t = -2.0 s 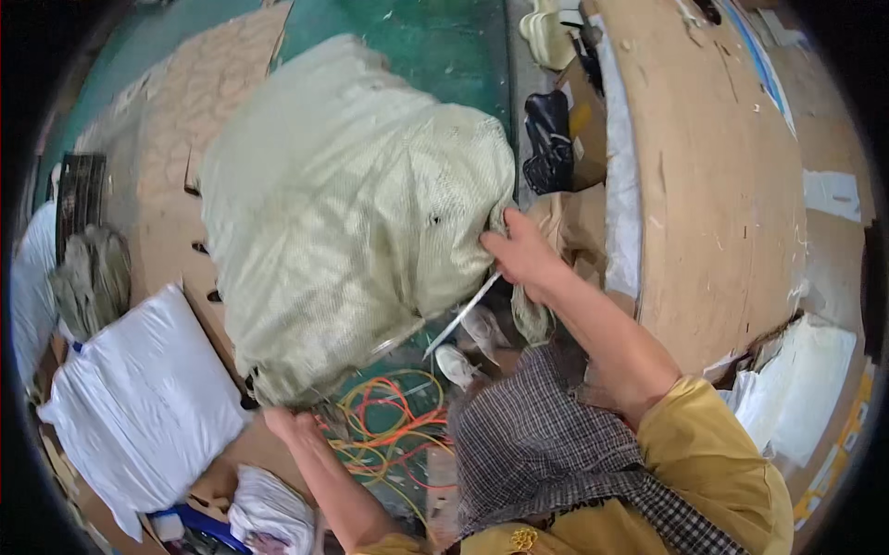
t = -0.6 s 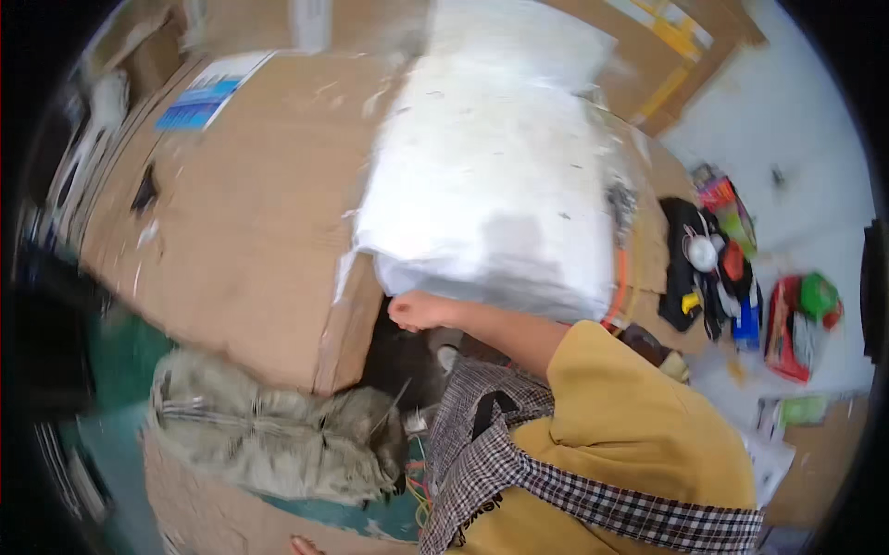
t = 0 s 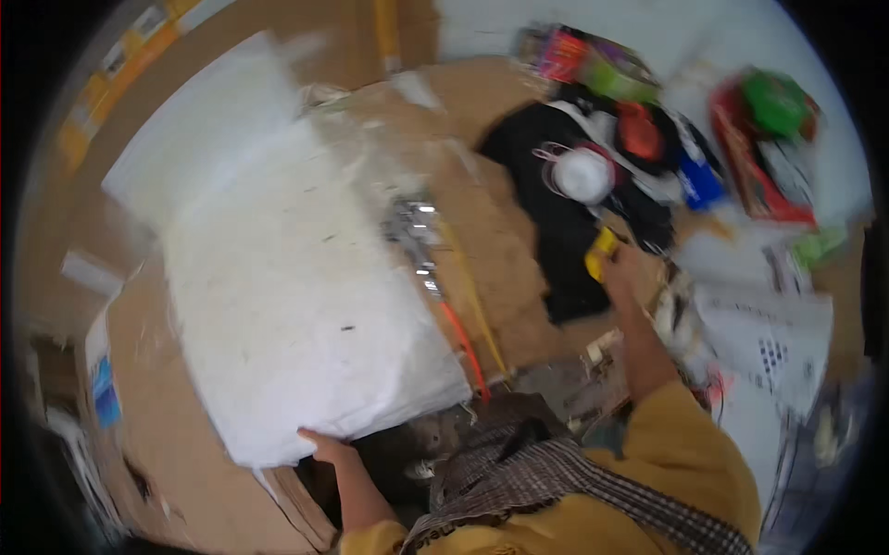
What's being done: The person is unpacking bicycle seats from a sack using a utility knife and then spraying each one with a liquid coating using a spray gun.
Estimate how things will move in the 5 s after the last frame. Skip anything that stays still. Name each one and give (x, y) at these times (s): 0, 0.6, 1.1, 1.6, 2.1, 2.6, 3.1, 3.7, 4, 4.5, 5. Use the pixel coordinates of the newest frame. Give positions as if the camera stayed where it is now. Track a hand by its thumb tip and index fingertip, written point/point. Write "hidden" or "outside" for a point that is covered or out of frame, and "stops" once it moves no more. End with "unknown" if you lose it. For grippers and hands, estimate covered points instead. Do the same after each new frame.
yellow utility knife: (601, 253) (585, 216) outside outside outside outside outside outside outside outside outside
left hand: (298, 424)/(321, 434) outside outside outside outside outside outside outside stops
right hand: (595, 253)/(607, 248) (562, 212)/(579, 194) outside/(285, 548) outside (233, 549)/(234, 544) (234, 552)/(234, 547) (229, 535)/(230, 530) outside outside outside outside

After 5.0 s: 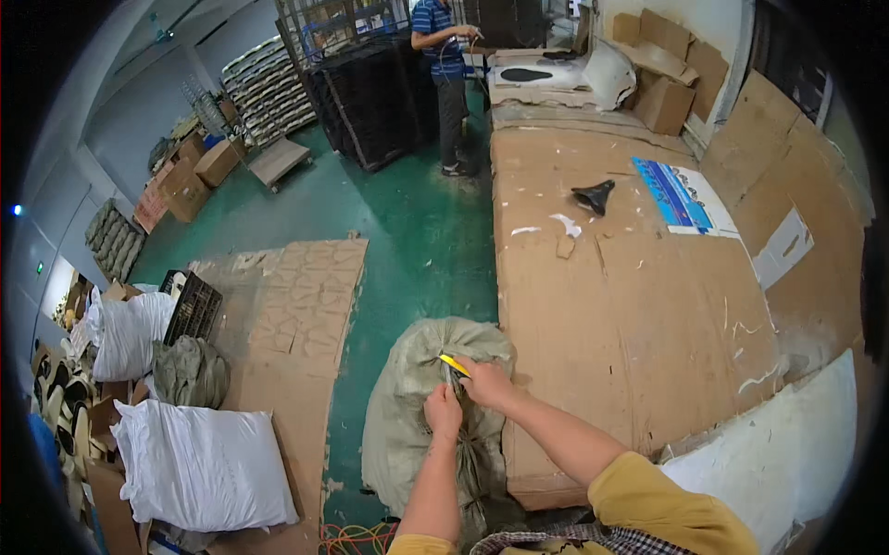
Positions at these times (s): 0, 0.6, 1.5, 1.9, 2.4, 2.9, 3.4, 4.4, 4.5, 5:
yellow utility knife: (456, 366) (479, 391) (520, 513) (542, 493) (521, 491) (502, 509) (497, 529) (544, 550) (534, 551) outside
white plastic tie strips: (447, 377) (431, 427) (428, 509) (456, 473) (410, 528) (463, 502) (416, 514) (508, 549) outside outside
left hand: (449, 385)/(449, 388) (430, 443)/(436, 445) (388, 446)/(394, 449) (462, 467)/(453, 475) (416, 501)/(419, 506) (464, 494)/(451, 485) (438, 491)/(427, 488) (480, 535)/(478, 532) (474, 545)/(473, 542) (473, 546)/(472, 544)
right hand: (463, 384)/(458, 360) (488, 411)/(482, 387) (515, 529)/(516, 513) (545, 511)/(547, 493) (518, 508)/(519, 493) (502, 522)/(509, 506) (502, 542)/(506, 527) outside/(539, 549) outside/(532, 551) outside/(523, 554)

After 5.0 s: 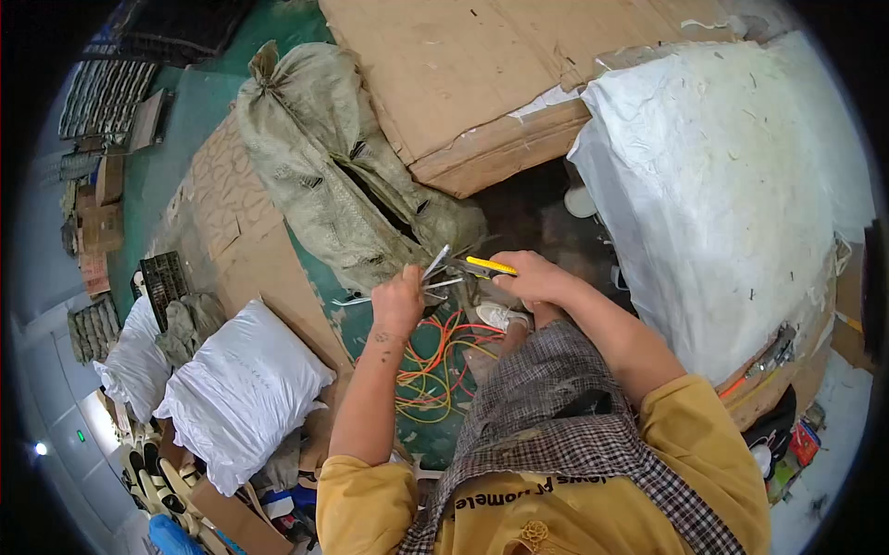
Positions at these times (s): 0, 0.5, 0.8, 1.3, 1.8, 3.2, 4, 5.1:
green woven sack: (344, 178) (344, 178) (344, 178) (344, 178) (344, 178) (360, 204) (354, 197) (354, 197)
yellow utility knife: (486, 266) (498, 298) (532, 232) (472, 244) (486, 240) (473, 288) (541, 283) (298, 139)
white plastic tie strips: (425, 275) (369, 275) (354, 275) (403, 274) (379, 299) (303, 328) (282, 354) (272, 203)
left hand: (420, 277)/(416, 275) (368, 291)/(365, 284) (349, 278)/(354, 277) (396, 287)/(392, 284) (372, 315)/(368, 312) (309, 344)/(312, 347) (268, 339)/(273, 339) (248, 197)/(249, 195)
right hand: (493, 278)/(487, 266) (509, 313)/(505, 294) (533, 254)/(531, 231) (479, 260)/(476, 236) (503, 262)/(503, 245) (485, 314)/(483, 301) (549, 305)/(546, 300) (307, 152)/(308, 134)

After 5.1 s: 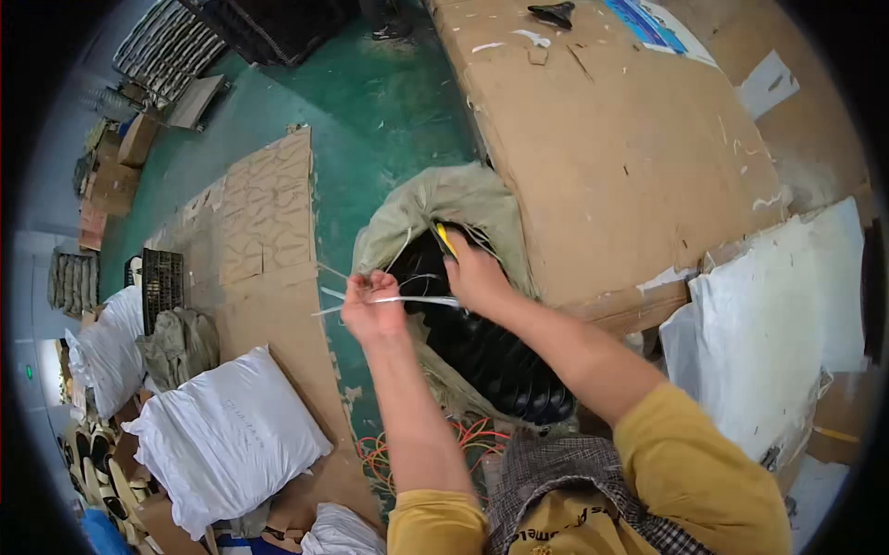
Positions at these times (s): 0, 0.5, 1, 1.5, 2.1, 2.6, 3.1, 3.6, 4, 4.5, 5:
green woven sack: (451, 298) (431, 313) (477, 333) (477, 333) (436, 309) (443, 326) (412, 350) (396, 341) (377, 327) (438, 353) (375, 382)
yellow utility knife: (446, 240) (496, 299) (640, 338) (758, 456) stops
white plastic tie strips: (389, 298) (375, 332) (380, 282) (419, 287) (497, 389) (429, 411) (329, 453) (374, 457) (329, 535) (466, 499) outside
stack of black bicycle seats: (517, 372) (517, 372) (517, 372) (517, 372) (517, 372) (489, 376) (371, 404) (324, 428) (293, 471) (445, 435) (334, 446)
left hand: (357, 278)/(363, 278) (354, 307)/(358, 309) (405, 262)/(409, 263) (388, 276)/(390, 272) (486, 394)/(480, 389) (418, 395)/(417, 386) (327, 457)/(335, 444) (397, 441)/(413, 441) (360, 496)/(381, 490) (484, 478)/(493, 470) (407, 536)/(411, 526)
right hand: (456, 262)/(456, 238) (510, 314)/(506, 286) (641, 357)/(641, 362) (710, 445)/(717, 435) (552, 355)/(555, 342) (535, 379)/(532, 380) (446, 454)/(447, 453) (412, 456)/(421, 455) (426, 515)/(432, 504) (499, 289)/(509, 287) (408, 276)/(398, 275)

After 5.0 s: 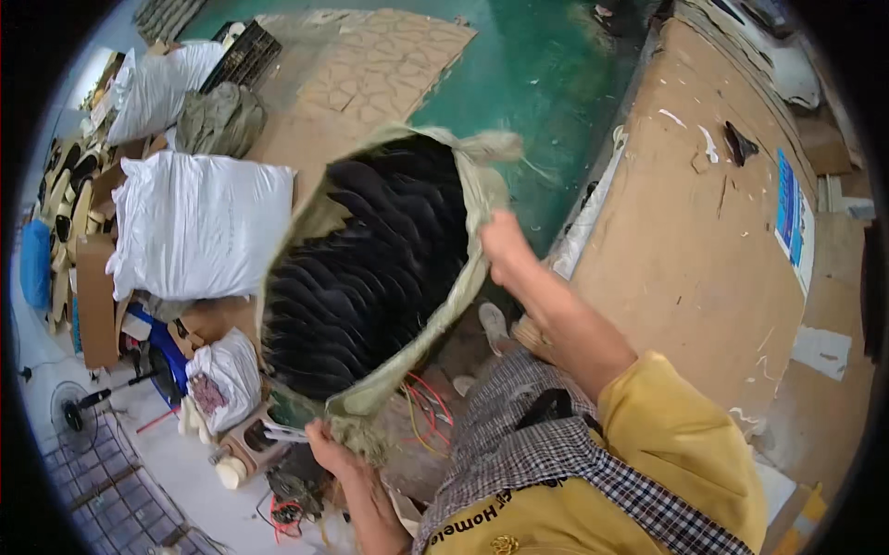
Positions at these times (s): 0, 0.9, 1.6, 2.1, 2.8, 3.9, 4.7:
green woven sack: (378, 277) (494, 296) (482, 282) (482, 282) (482, 282) (482, 282) (472, 288)
white plastic tie strips: (289, 433) (453, 395) (356, 479) outside hidden hidden hidden
stack of black bicycle seats: (333, 319) (396, 361) (387, 418) (387, 418) (387, 418) (387, 418) (397, 358)
left hand: (316, 421)/(324, 414) (483, 415)/(477, 430) (335, 468)/(342, 470) outside outside (314, 452)/(304, 422) (390, 411)/(392, 412)
right hand: (480, 230)/(472, 221) (661, 294)/(655, 275) (580, 426)/(569, 414) (362, 401)/(354, 389) (297, 503)/(300, 496) (523, 513)/(538, 510) (413, 305)/(430, 272)

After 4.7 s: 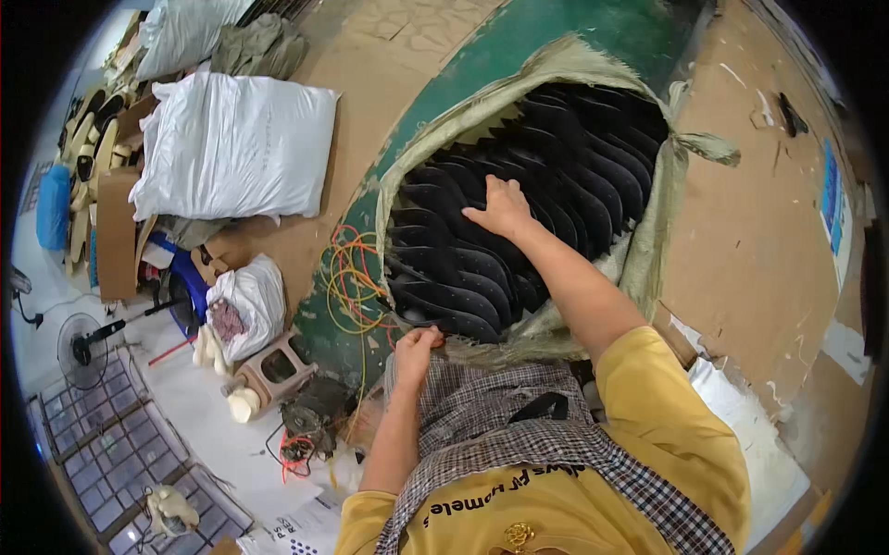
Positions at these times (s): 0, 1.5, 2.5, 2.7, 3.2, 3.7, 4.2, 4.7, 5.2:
green woven sack: (528, 208) (553, 217) (553, 217) (553, 217) (553, 217) (553, 217) hidden hidden hidden
yellow utility knife: (602, 534) (602, 534) (602, 534) (602, 534) (602, 534) (602, 534) (602, 534) (602, 534) (587, 545)
stack of black bicycle seats: (456, 257) (453, 264) (478, 267) (469, 263) (483, 241) (755, 425) (727, 519) (710, 500) (701, 500)
left hand: (435, 327)/(436, 330) (392, 297)/(371, 285) (443, 341)/(439, 312) (418, 319)/(424, 296) (383, 305)/(397, 272) (656, 367)/(693, 292) (700, 550)/(733, 526) (683, 500)/(713, 480) (693, 474)/(717, 453)
right hand: (472, 210)/(491, 178) (515, 235)/(542, 217) (515, 249)/(537, 224) (507, 238)/(534, 221) (567, 251)/(582, 239) (753, 470)/(753, 472) (714, 541)/(718, 539) (620, 539)/(621, 536) (579, 541)/(579, 536)

